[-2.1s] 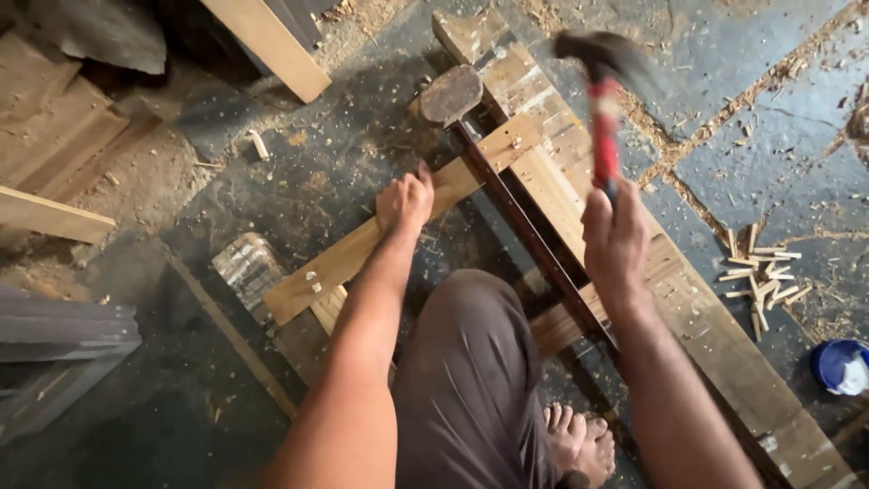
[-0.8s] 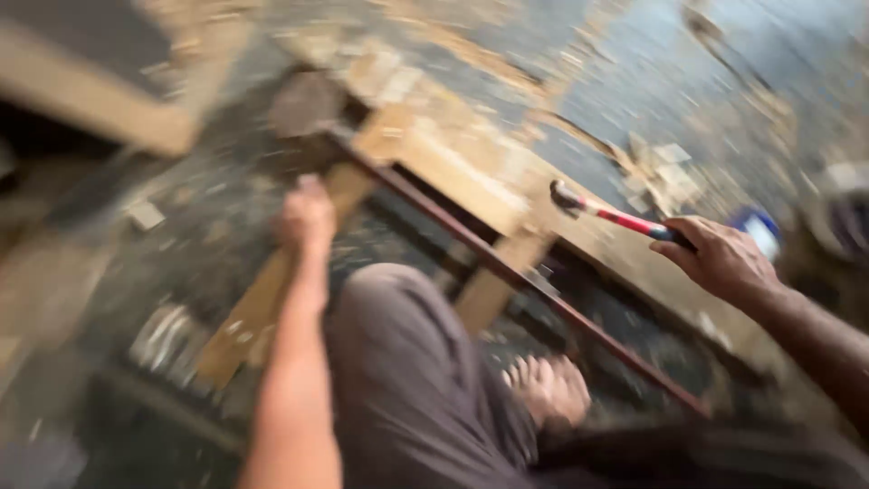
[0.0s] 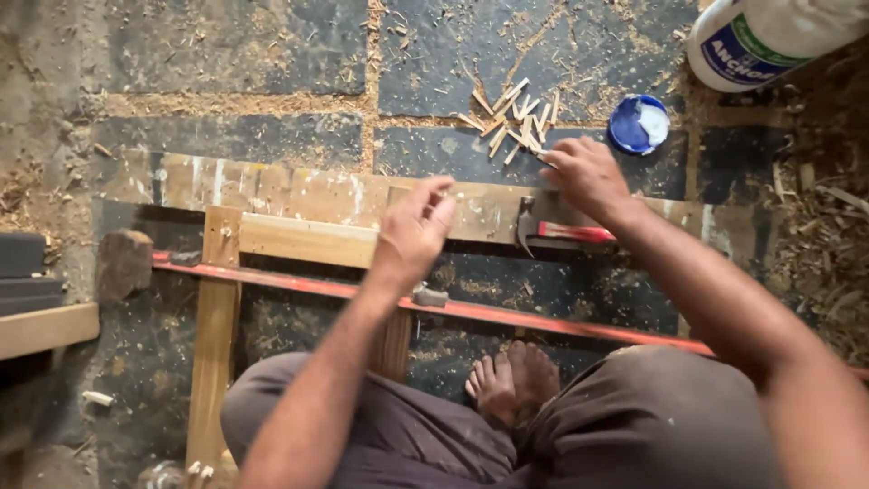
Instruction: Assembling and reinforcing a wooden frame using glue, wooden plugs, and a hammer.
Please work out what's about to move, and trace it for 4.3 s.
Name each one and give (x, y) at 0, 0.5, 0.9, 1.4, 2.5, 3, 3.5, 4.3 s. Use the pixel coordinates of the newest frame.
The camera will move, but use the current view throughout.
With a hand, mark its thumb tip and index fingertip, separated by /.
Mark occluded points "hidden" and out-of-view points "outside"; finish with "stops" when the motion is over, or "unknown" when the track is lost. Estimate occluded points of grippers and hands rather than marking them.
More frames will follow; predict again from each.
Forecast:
red-handled claw hammer: (577, 232) (577, 232) (577, 232) (577, 232) (577, 232) (577, 232) (495, 151) (245, 237)
small wooden plug: hidden hidden (634, 130) (656, 140) (471, 170) (331, 205) (236, 228) (225, 228)
left hand: (445, 205)/(445, 182) (437, 185)/(437, 166) (429, 179)/(429, 160) (445, 184)/(443, 168) (446, 168)/(455, 154) (235, 220)/(231, 224) (239, 223)/(230, 230) (227, 222)/(221, 226)
right hand: (545, 169)/(548, 158) (522, 154)/(520, 147) (634, 136)/(635, 130) (660, 139)/(671, 143) (571, 263)/(584, 263) (548, 367)/(550, 378) (506, 240)/(514, 242) (272, 251)/(284, 232)

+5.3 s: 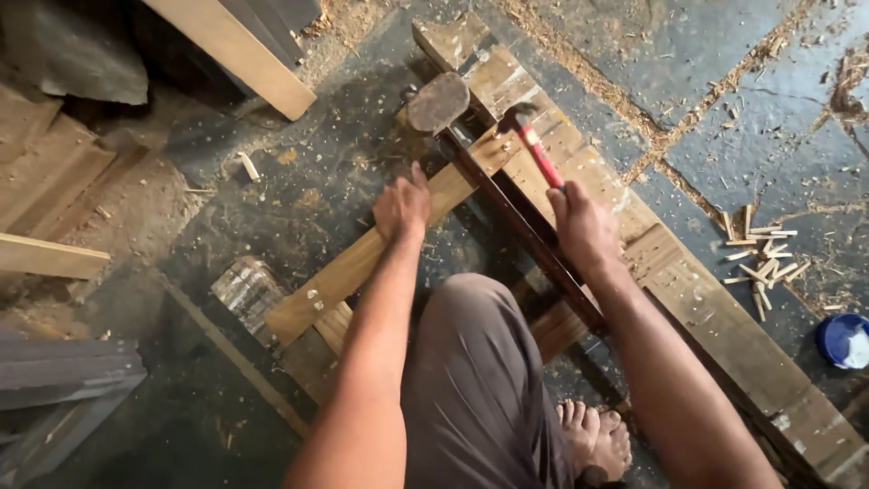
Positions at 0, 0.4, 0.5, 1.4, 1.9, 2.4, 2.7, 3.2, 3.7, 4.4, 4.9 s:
red-handled claw hammer: (546, 166) (540, 169) (547, 147) (552, 147) (544, 165) (564, 146) (589, 155) (749, 414) (698, 427) (716, 419) (716, 419)
small wooden plug: hidden hidden hidden hidden hidden hidden hidden hidden hidden (803, 319) outside
left hand: (416, 165)/(409, 197) (417, 165)/(411, 195) (417, 164)/(410, 192) (416, 166)/(411, 191) (416, 165)/(411, 188) (417, 161)/(412, 187) (420, 160)/(414, 185) (417, 151)/(404, 155) (705, 238)/(698, 200) (739, 271)/(730, 246) (769, 282)/(756, 253)
right hand: (553, 192)/(560, 193) (551, 191)/(561, 188) (553, 179)/(563, 179) (553, 184)/(566, 162) (554, 193)/(568, 174) (559, 185)/(569, 174) (607, 190)/(617, 187) (778, 441)/(776, 433) (744, 435)/(744, 433) (804, 332)/(808, 333) outside

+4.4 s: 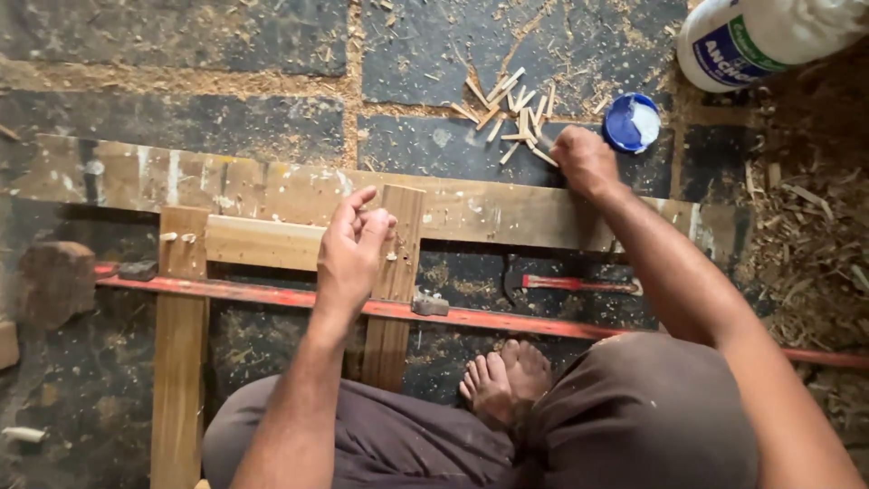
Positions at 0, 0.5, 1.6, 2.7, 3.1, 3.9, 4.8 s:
red-handled claw hammer: (568, 284) (568, 284) (568, 284) (536, 282) (493, 263) (454, 253) (455, 246)
small wooden plug: (546, 141) (643, 117) hidden (330, 334) (325, 345) (333, 348) (291, 359)
left hand: (380, 213)/(372, 189) (399, 208)/(386, 182) (507, 295)/(505, 251) (381, 242)/(378, 234) (380, 242)/(380, 234) (369, 247)/(371, 236) (309, 259)/(302, 247)
right hand: (554, 152)/(559, 149) (645, 123)/(648, 119) (519, 257)/(518, 251) (541, 293)/(548, 277) (497, 277)/(499, 257) (467, 266)/(463, 249) (472, 258)/(455, 252)

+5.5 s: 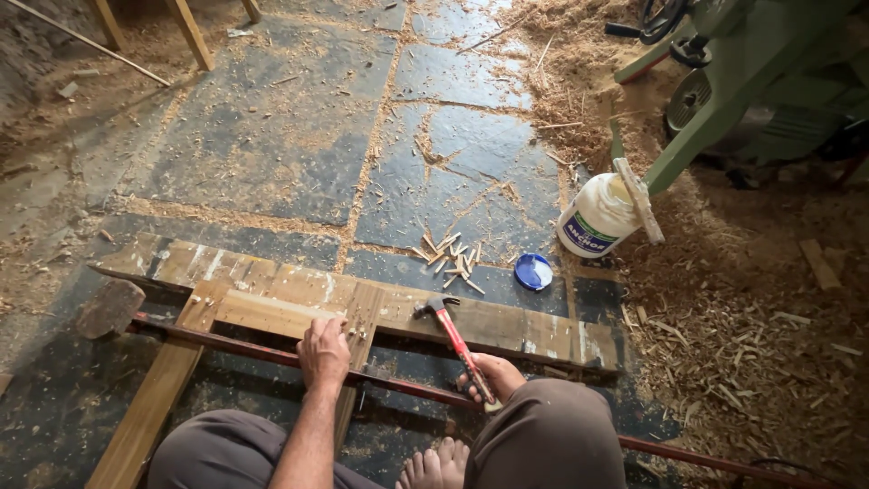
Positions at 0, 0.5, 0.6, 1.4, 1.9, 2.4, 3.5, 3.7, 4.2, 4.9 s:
red-handled claw hammer: (460, 348) (460, 343) (460, 341) (463, 316) (452, 332) (461, 320) (457, 327) (450, 339) (465, 369) (479, 372)
long red bar clamp: (380, 382) (380, 382) (380, 382) (380, 382) (380, 382) (380, 382) (380, 382) (380, 382) (380, 382) (420, 376)
left hand: (342, 334)/(342, 320) (345, 328)/(342, 317) (346, 325)/(343, 316) (360, 318)/(360, 317) (361, 326)/(361, 326) (362, 325)/(361, 324) (363, 328)/(362, 326) (362, 327)/(362, 324) (362, 329)/(359, 326) (160, 318)/(159, 326)
right hand: (474, 355)/(465, 362) (474, 351)/(464, 357) (471, 347)/(463, 352) (470, 330)/(467, 314) (475, 346)/(479, 342) (472, 343)/(475, 329) (471, 350)/(471, 332) (462, 349)/(459, 327) (480, 379)/(490, 382) (553, 410)/(559, 405)

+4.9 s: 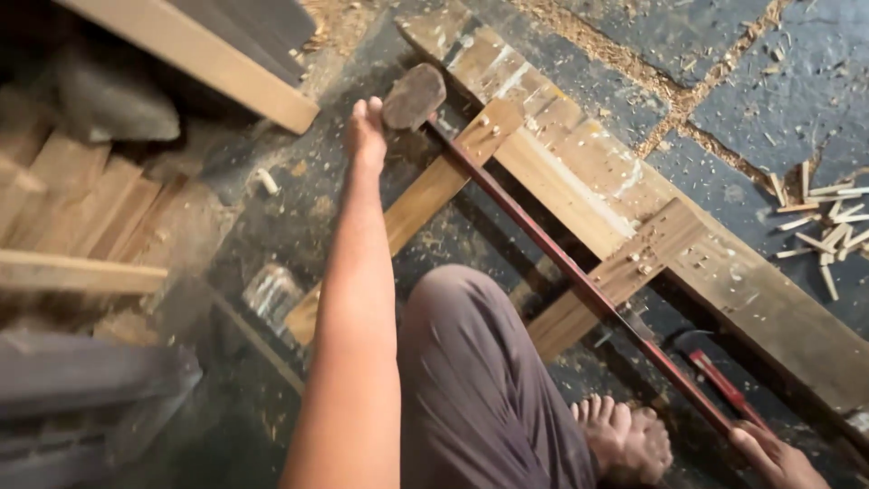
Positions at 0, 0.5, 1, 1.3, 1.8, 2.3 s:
long red bar clamp: (622, 322) (636, 339) (638, 329) (635, 330) (640, 317) (636, 322)
left hand: (374, 99)/(368, 106) (403, 86)/(390, 111) (397, 89)/(376, 107) (382, 92)/(363, 104) (408, 53)/(414, 65) (462, 34)/(458, 49)
right hand: (738, 432)/(738, 422) (722, 463)/(741, 486) (713, 455)/(733, 480) (712, 459)/(729, 484) (736, 465)/(743, 475) (728, 467)/outside

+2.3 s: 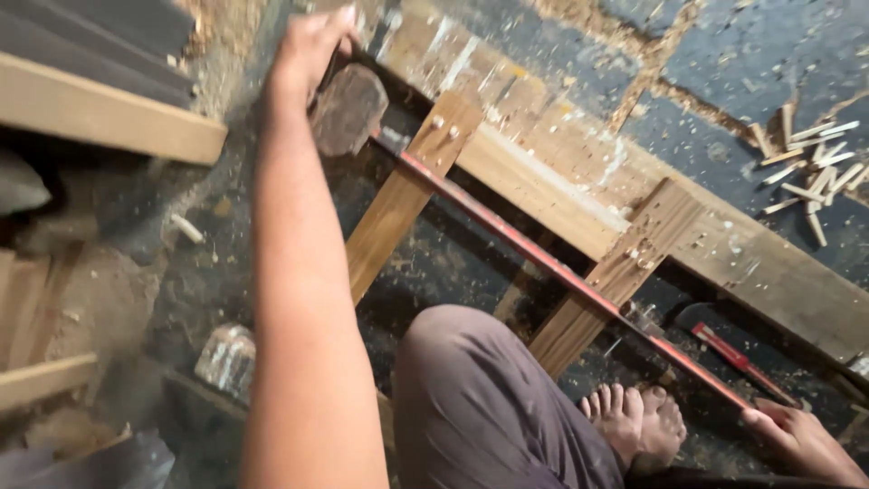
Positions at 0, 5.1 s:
wooden frame: (459, 306) (409, 271)
left hand: (349, 19)/(350, 37) (499, 313)/(489, 271)

